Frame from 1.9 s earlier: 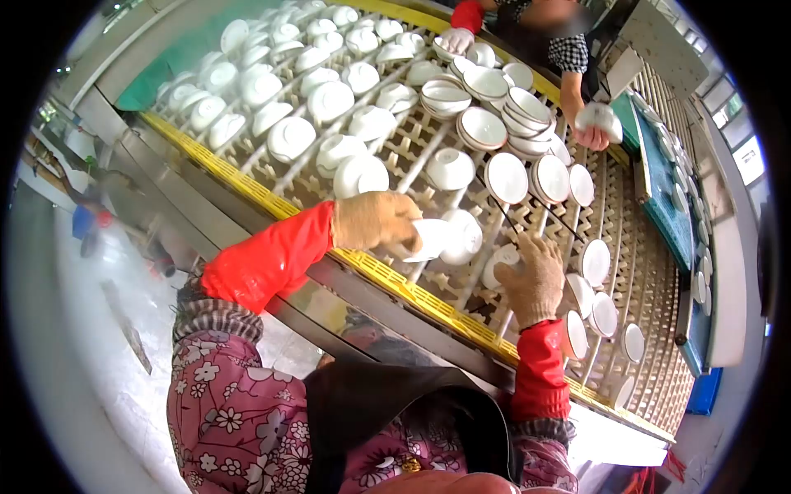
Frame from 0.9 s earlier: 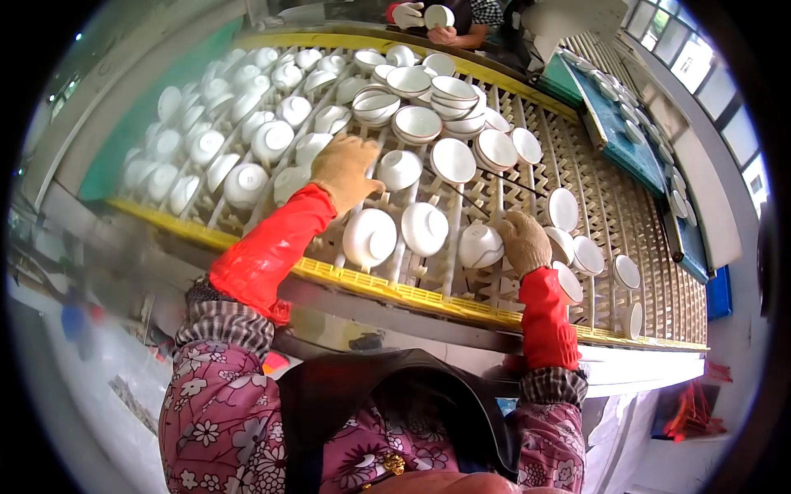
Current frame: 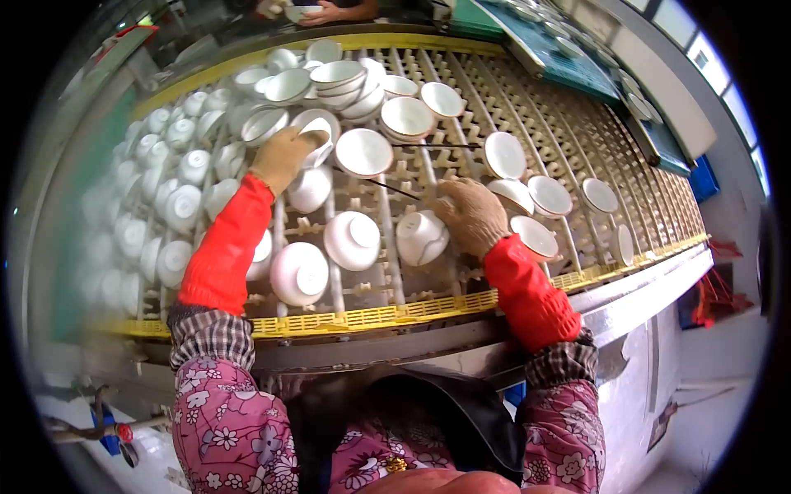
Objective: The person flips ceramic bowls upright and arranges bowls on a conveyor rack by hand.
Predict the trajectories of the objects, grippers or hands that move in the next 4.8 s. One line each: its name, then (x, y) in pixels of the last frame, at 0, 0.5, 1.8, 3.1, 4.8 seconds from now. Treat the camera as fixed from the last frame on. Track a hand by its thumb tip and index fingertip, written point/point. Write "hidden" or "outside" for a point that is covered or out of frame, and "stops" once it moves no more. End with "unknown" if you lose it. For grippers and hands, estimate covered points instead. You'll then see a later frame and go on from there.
white ceramic bowl: (315, 146) (255, 178) (255, 178) hidden hidden
white ceramic bowl: (363, 152) (363, 152) (362, 124) (299, 145) (299, 145)
left hand: (320, 142)/(308, 133) (264, 121)/(242, 128) (381, 136)/(362, 115) (291, 139)/(278, 117) (364, 201)/(350, 192)
right hand: (438, 204)/(443, 195) (438, 204)/(442, 191) (436, 216)/(446, 202) (441, 219)/(444, 196) (449, 148)/(435, 148)

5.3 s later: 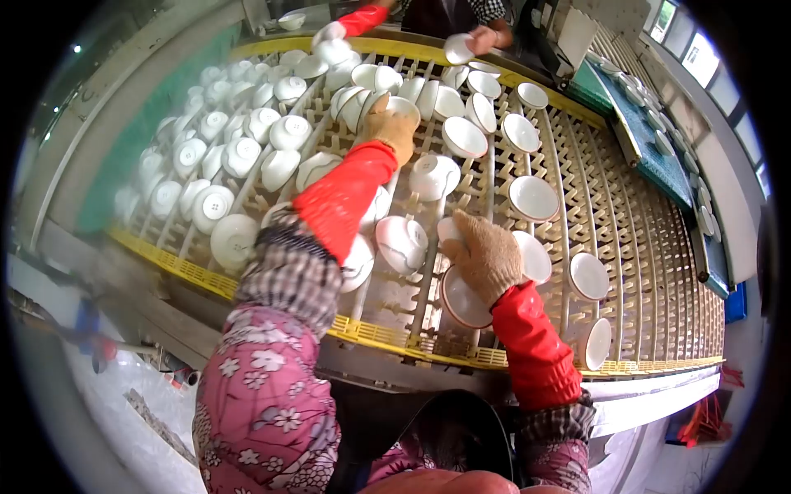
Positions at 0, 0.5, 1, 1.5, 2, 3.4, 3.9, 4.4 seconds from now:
white ceramic bowl: (534, 198) (534, 198) (532, 187) (543, 226) (487, 200) stops
white ceramic bowl: (531, 257) (531, 257) (531, 257) (531, 257) (531, 257) (588, 284) (588, 290) (608, 288)
white ceramic bowl: (399, 114) (399, 114) (401, 113) (367, 161) (367, 161) (367, 161) hidden hidden
left hand: (409, 139)/(407, 117) (376, 141)/(376, 127) (416, 121)/(404, 111) (349, 156)/(334, 153) (355, 179)/(343, 156) (373, 136)/(360, 125) (512, 176)/(491, 162) (463, 136)/(451, 132)
right hand: (449, 245)/(459, 218) (517, 251)/(527, 226) (515, 216)/(521, 195) (531, 252)/(536, 249) (532, 200)/(524, 194) (590, 289)/(606, 254) (608, 291)/(603, 262) (651, 269)/(628, 242)

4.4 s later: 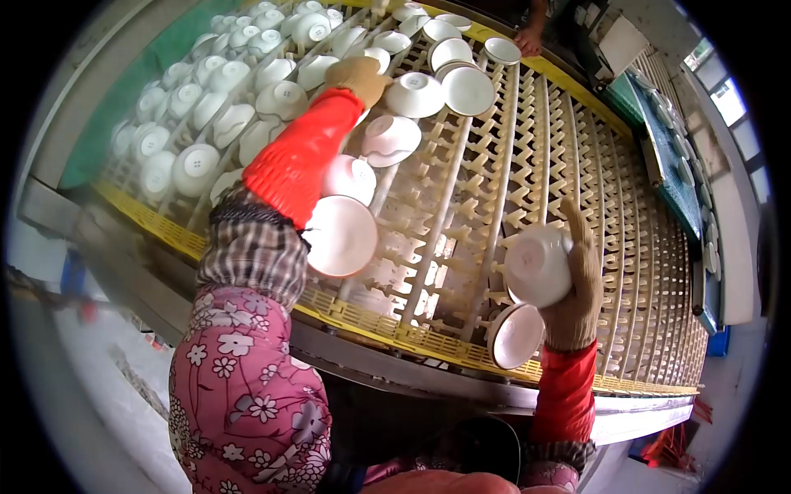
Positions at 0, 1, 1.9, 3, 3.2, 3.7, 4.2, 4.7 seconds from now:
white ceramic bowl: (539, 264) (529, 240) (420, 178) (420, 178) (420, 178) hidden hidden hidden
white ceramic bowl: (339, 235) (396, 270) (381, 269) stops
white ceramic bowl: (515, 336) (515, 336) (535, 288) (465, 226) (465, 226) (465, 226) (462, 263) (474, 250)
left hand: (387, 77)/(379, 74) (391, 266)/(378, 247) (408, 156)/(392, 131) (434, 116)/(399, 98) (447, 103)/(404, 82) (489, 178)/(476, 143) (502, 257)/(499, 224) (556, 373)/(582, 348)
right hand: (591, 242)/(567, 205) (530, 265)/(539, 248) (542, 305)/(531, 278) (579, 318)/(568, 301) (583, 320)/(571, 301) (575, 330)/(566, 312) (573, 345)/(564, 324) (588, 347)/(579, 324)

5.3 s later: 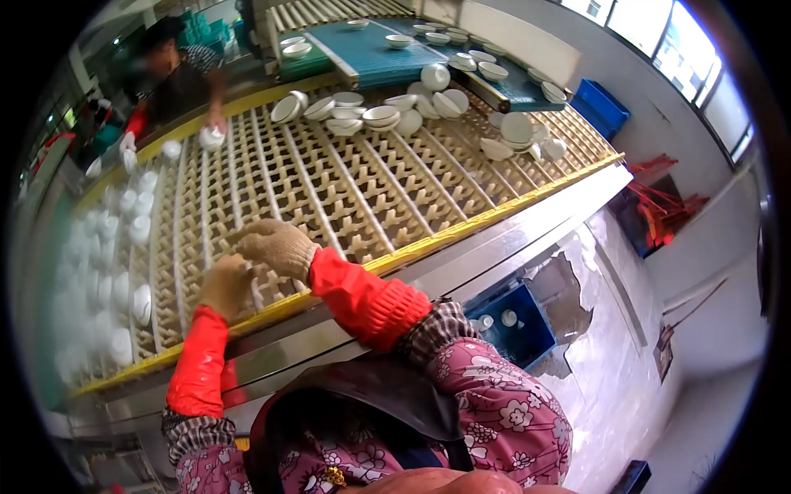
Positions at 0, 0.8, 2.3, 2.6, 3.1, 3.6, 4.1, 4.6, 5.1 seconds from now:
white ceramic bowl: hidden hidden (295, 217) (289, 215) (227, 245) (232, 262) stops
white ceramic bowl: hidden hidden (339, 200) (344, 198) (344, 198) (344, 197) (318, 204) (249, 228) (249, 228)
white ceramic bowl: hidden hidden (400, 220) (400, 220) (393, 228) (390, 220) (389, 220) (388, 191) (288, 186)
left hand: (256, 270)/(250, 268) (242, 268)/(237, 268) (345, 239)/(331, 204) (323, 217)/(302, 201) (210, 217)/(200, 237) (356, 215)/(344, 220) (330, 199)/(312, 179) (220, 225)/(210, 242) (258, 257)/(228, 249)
right hand: (246, 243)/(242, 240) (518, 129)/(520, 136) (372, 204)/(355, 196) (394, 233)/(360, 211) (415, 250)/(387, 234) (412, 243)/(395, 232) (408, 241)/(391, 233) (395, 193)/(387, 191) (316, 146)/(313, 146)

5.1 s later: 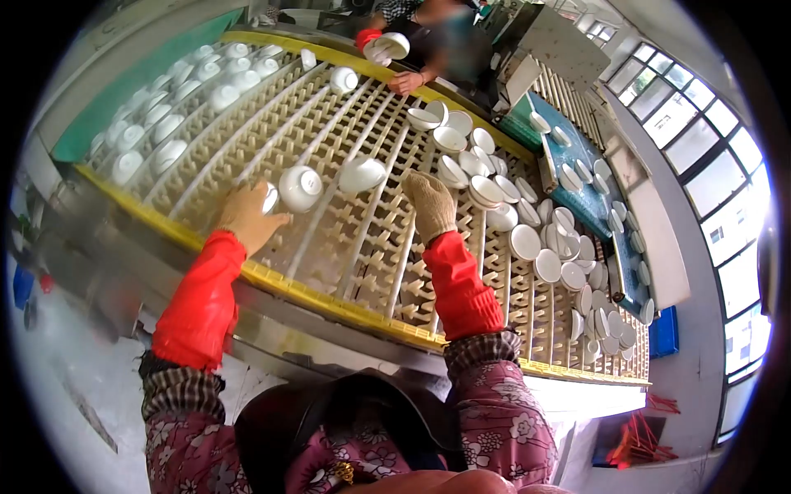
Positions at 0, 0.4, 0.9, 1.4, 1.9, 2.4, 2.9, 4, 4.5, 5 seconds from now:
white ceramic bowl: (300, 188) (300, 188) (300, 188) (300, 188) (300, 188) (300, 188) (300, 188) (354, 208) (321, 235) (327, 230)
white ceramic bowl: (451, 172) (451, 173) (373, 244) (380, 249) (382, 246) (382, 248) (383, 251) (375, 249) stops
white ceramic bowl: hidden hidden hidden (483, 191) (409, 199) stops
white ceramic bowl: hidden hidden hidden (479, 168) (482, 169) (464, 176) (449, 191) stops
white ceramic bowl: (525, 242) (525, 242) (525, 242) (525, 242) (525, 242) (525, 242) (525, 242) (496, 245) (446, 238) (446, 238)
white ceramic bowl: hidden hidden hidden hidden hidden hidden hidden hidden (559, 244) (503, 212)
left hand: (283, 219)/(267, 189) (330, 248)/(324, 219) (361, 259)/(364, 209) (390, 261)/(381, 214) (394, 257)/(382, 219) (393, 250)/(381, 222) (395, 246)/(386, 211) (379, 208)/(373, 178) (338, 191)/(315, 187) (304, 192)/(295, 186)
right hand: (414, 173)/(413, 170) (432, 183)/(442, 183) (457, 199)/(460, 193) (469, 200)/(477, 198) (465, 170)/(459, 166) (453, 184)/(460, 183) (477, 196)/(478, 188) (497, 258)/(500, 243) (535, 256)/(545, 251) (532, 223)/(523, 216)

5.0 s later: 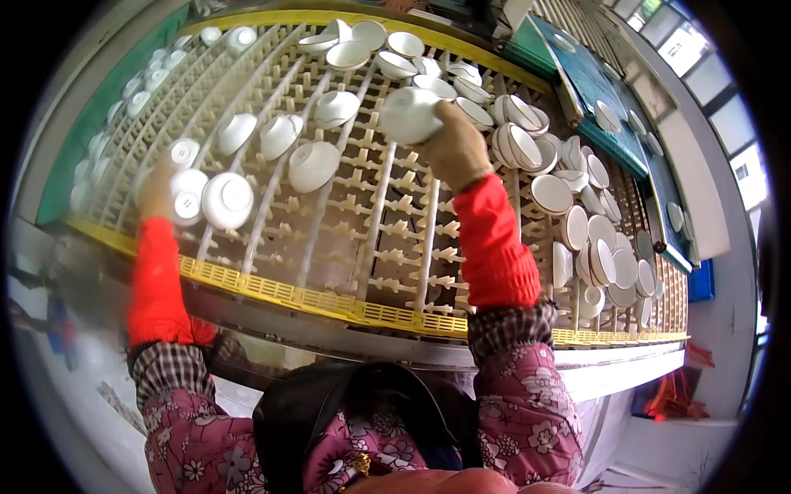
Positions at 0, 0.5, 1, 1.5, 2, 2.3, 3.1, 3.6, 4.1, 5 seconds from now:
white ceramic bowl: (410, 115) (378, 124) (378, 124) (378, 124) (378, 124) (378, 124) (378, 124) (378, 124) (378, 124) hidden
white ceramic bowl: (517, 147) (518, 145) (402, 241) (377, 172) (376, 162) (363, 167) (363, 167) (363, 167) (363, 167) hidden
white ceramic bowl: hidden hidden hidden (495, 194) (495, 194) (413, 217) (421, 225) (278, 222) (262, 219) (262, 219)
white ceramic bowl: hidden hidden (527, 147) (537, 156) (537, 156) (486, 191) (417, 166) stops
white ceramic bowl: hidden hidden hidden hidden hidden hidden (467, 118) (498, 169) (499, 194) (499, 194)
white ceramic bowl: hidden hidden hidden hidden hidden hidden hidden hidden (562, 199) (513, 162)
left hand: (174, 166)/(174, 162) (310, 180)/(296, 145) (396, 278)/(385, 257) (367, 193)/(355, 163) (389, 223)/(391, 181) (423, 232)/(422, 179) (444, 235)/(455, 220) (301, 187)/(269, 177) (370, 153)/(334, 138) (388, 98)/(353, 106)
right hand: (435, 117)/(426, 111) (493, 162)/(507, 166) (481, 168)/(495, 144) (529, 183)/(543, 161) (529, 150)/(530, 137) (495, 166)/(487, 142) (459, 137)/(465, 135) (539, 171)/(501, 150) (526, 215)/(528, 190) (534, 178)/(537, 172)

